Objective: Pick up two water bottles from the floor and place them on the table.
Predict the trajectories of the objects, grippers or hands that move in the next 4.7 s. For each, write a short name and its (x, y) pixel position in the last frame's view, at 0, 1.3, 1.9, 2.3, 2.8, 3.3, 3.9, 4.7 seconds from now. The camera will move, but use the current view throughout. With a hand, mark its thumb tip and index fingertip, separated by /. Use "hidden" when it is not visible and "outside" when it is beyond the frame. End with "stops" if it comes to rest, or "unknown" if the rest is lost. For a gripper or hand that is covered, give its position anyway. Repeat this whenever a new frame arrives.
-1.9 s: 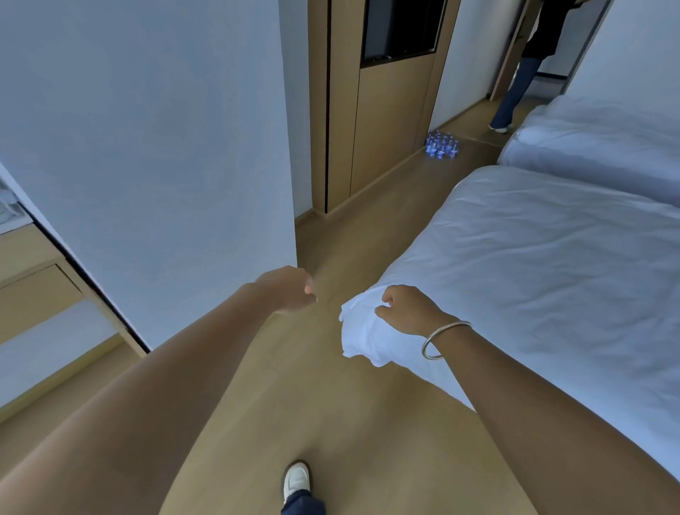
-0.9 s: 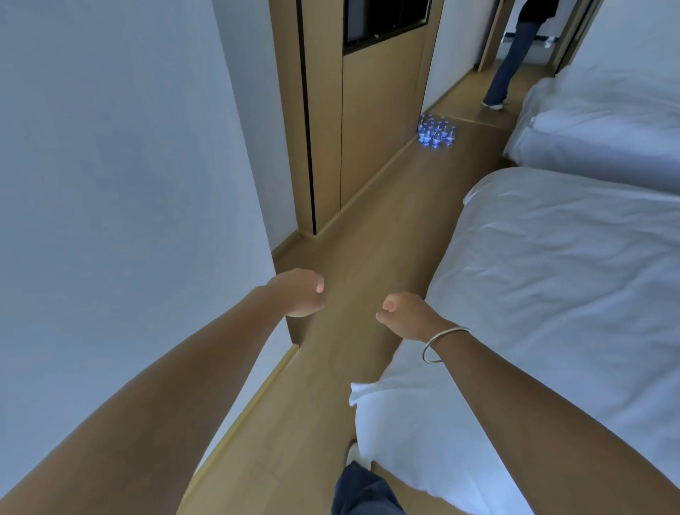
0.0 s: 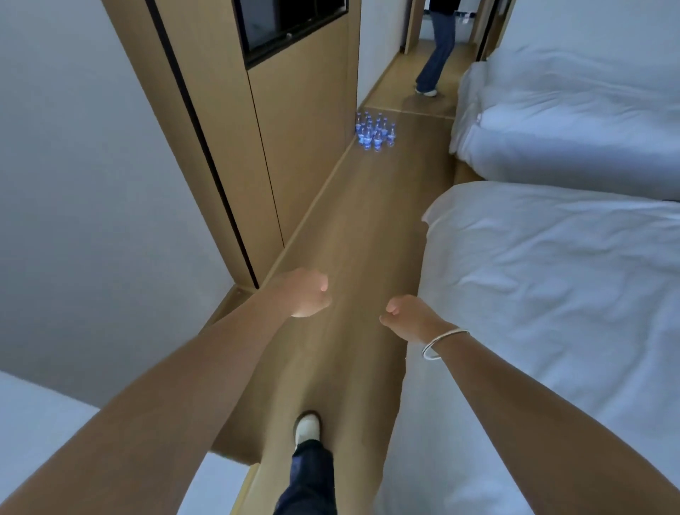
left hand: (326, 293)/(322, 288) (357, 134)/(355, 138) (366, 108)/(364, 111) (356, 85)/(355, 88) (365, 79)/(364, 82) (382, 73)/(381, 76) (378, 63)/(378, 65) (372, 93)/(370, 96)
right hand: (385, 315)/(393, 321) (393, 149)/(394, 154) (395, 122)/(396, 127) (384, 94)/(386, 98) (389, 84)/(390, 89) (407, 71)/(407, 75) (396, 69)/(397, 70) (384, 94)/(385, 98)

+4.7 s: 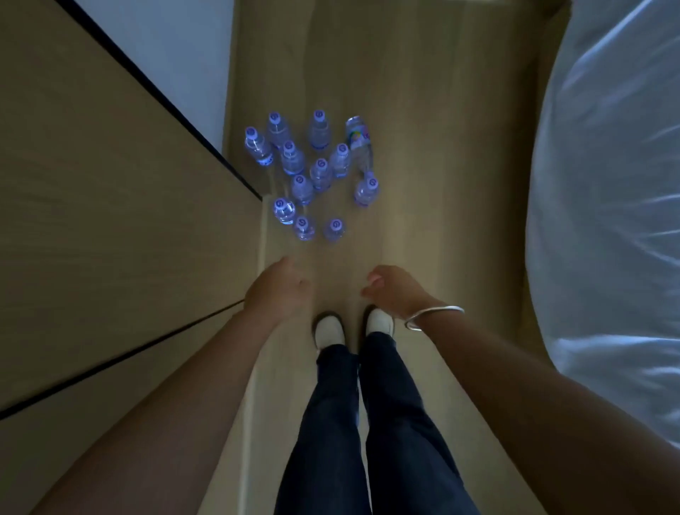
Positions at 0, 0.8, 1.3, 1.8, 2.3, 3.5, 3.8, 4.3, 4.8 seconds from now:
clear water bottle with purple-lettered label: (305, 228) (305, 228) (302, 225) (318, 246) (398, 234) outside outside hidden outside
clear water bottle with purple-lettered label: (335, 228) (335, 228) (333, 226) (358, 250) (473, 250) hidden hidden hidden hidden
left hand: (303, 278)/(295, 266) (312, 231)/(295, 221) (315, 224)/(300, 219) (332, 248)/(315, 232) (424, 249)/(407, 219) unknown
right hand: (363, 290)/(366, 281) (339, 243)/(349, 225) (326, 239)/(328, 219) (349, 256)/(358, 240) (471, 260)/(485, 239) unknown

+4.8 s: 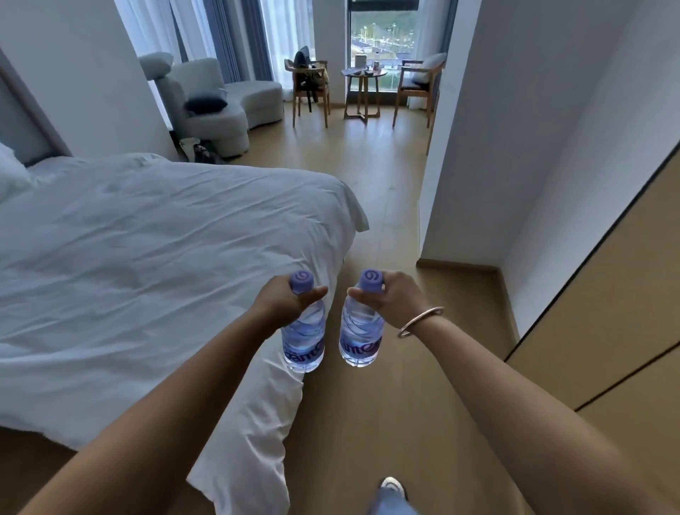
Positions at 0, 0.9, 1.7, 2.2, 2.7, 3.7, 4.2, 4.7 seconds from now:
clear water bottle with purple-lettered label: (303, 324) (391, 216) (365, 151) (366, 117) (370, 109) (380, 89) (401, 75) (420, 68)
clear water bottle with purple-lettered label: (362, 321) (437, 220) (400, 152) (391, 122) (394, 113) (399, 94) (416, 79) (433, 71)
left hand: (326, 287)/(315, 293) (406, 197)/(398, 202) (377, 137)/(370, 143) (373, 108)/(368, 113) (377, 100)/(373, 103) (386, 84)/(382, 84) (406, 72)/(404, 71) (425, 63)/(422, 66)
right hand: (347, 290)/(363, 295) (427, 194)/(436, 203) (392, 135)/(402, 138) (385, 111)/(394, 114) (389, 101)/(397, 102) (396, 83)/(402, 85) (414, 71)/(420, 72) (431, 61)/(436, 64)

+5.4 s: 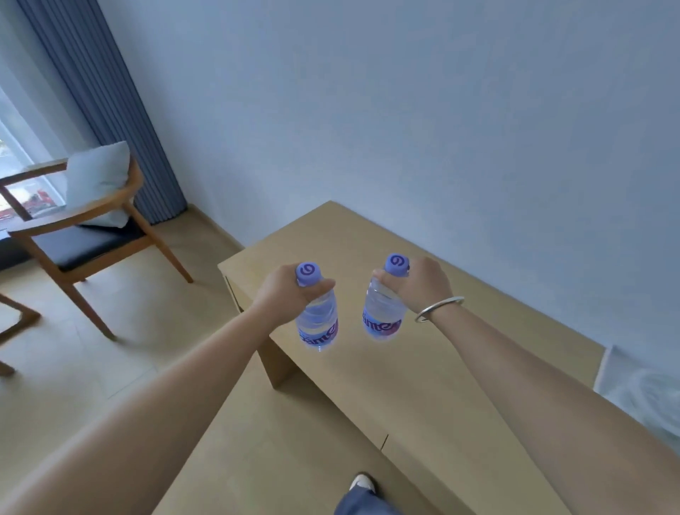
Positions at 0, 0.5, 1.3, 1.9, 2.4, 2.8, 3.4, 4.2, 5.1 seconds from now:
clear water bottle with purple-lettered label: (316, 309) (357, 237) (383, 210) (387, 213) (387, 213) hidden hidden hidden hidden
clear water bottle with purple-lettered label: (386, 299) (408, 242) (415, 227) (420, 230) (420, 230) hidden hidden hidden hidden
left hand: (331, 277)/(313, 286) (373, 218)/(360, 220) (403, 196)/(389, 197) (383, 243)/(371, 241) (456, 348)/(451, 336) outside unknown
right hand: (376, 269)/(410, 280) (407, 217)/(424, 226) (418, 203)/(425, 213) (409, 229)/(437, 232) (482, 366)/(484, 373) outside unknown

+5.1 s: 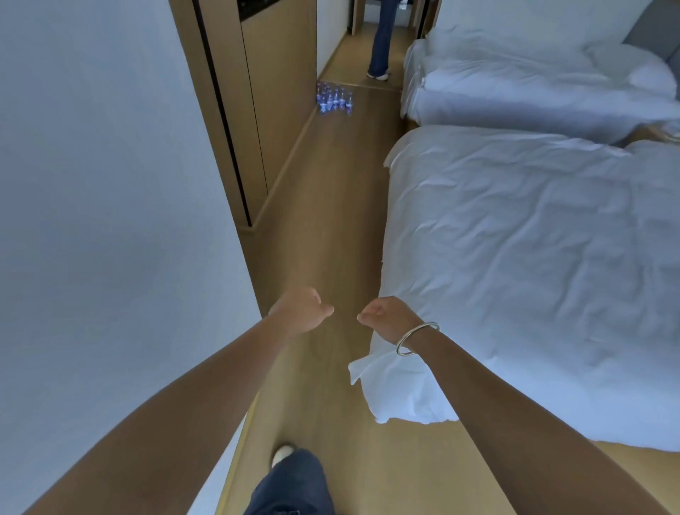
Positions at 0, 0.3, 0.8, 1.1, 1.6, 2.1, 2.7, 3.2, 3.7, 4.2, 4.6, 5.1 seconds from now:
left hand: (329, 305)/(319, 308) (334, 241)/(322, 245) (325, 178)/(317, 180) (334, 157)/(327, 159) (356, 127)/(351, 125) (347, 93)/(342, 92) (347, 71)/(343, 74) (360, 55)/(355, 59) (358, 45)/(355, 46) (349, 34)/(347, 32) (355, 31)/(353, 30) (359, 31)/(357, 30)
right hand: (358, 312)/(360, 317) (359, 248)/(361, 257) (348, 187)/(351, 194) (358, 166)/(359, 172) (383, 130)/(385, 138) (369, 100)/(370, 107) (364, 78)/(365, 84) (378, 58)/(381, 58) (373, 48)/(374, 49) (365, 36)/(366, 37) (369, 34)/(370, 36) (369, 32)/(370, 37)

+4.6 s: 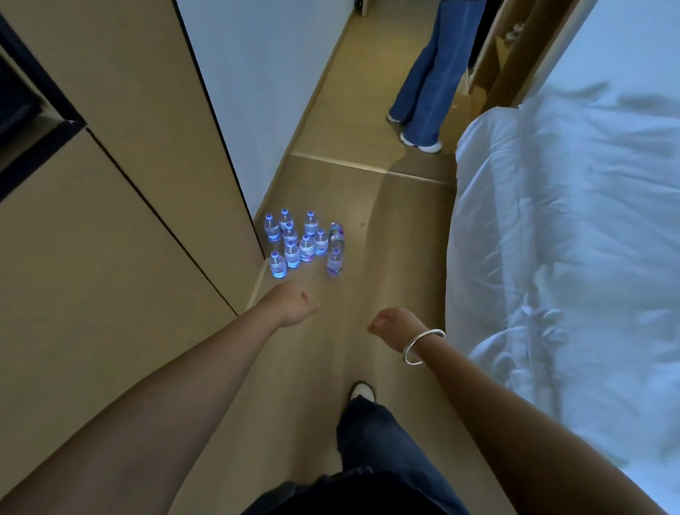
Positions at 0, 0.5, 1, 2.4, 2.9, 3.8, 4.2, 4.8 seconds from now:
clear water bottle with colorful label: (335, 261) (335, 261) (335, 261) (338, 263) (338, 259) (291, 168) (222, 166) (89, 439)
clear water bottle with colorful label: (337, 235) (337, 235) (337, 235) (336, 235) (337, 231) (306, 112) (247, 97) (105, 280)
left hand: (315, 304)/(305, 307) (339, 235)/(332, 236) (326, 201)/(323, 206) (345, 262)/(335, 255) (344, 256)/(336, 253) (300, 153)/(293, 159) (218, 134)/(206, 138) outside
right hand: (371, 326)/(374, 335) (376, 235)/(378, 242) (356, 200)/(358, 208) (331, 253)/(337, 256) (342, 242)/(348, 244) (303, 117)/(307, 112) (228, 96)/(230, 89) outside

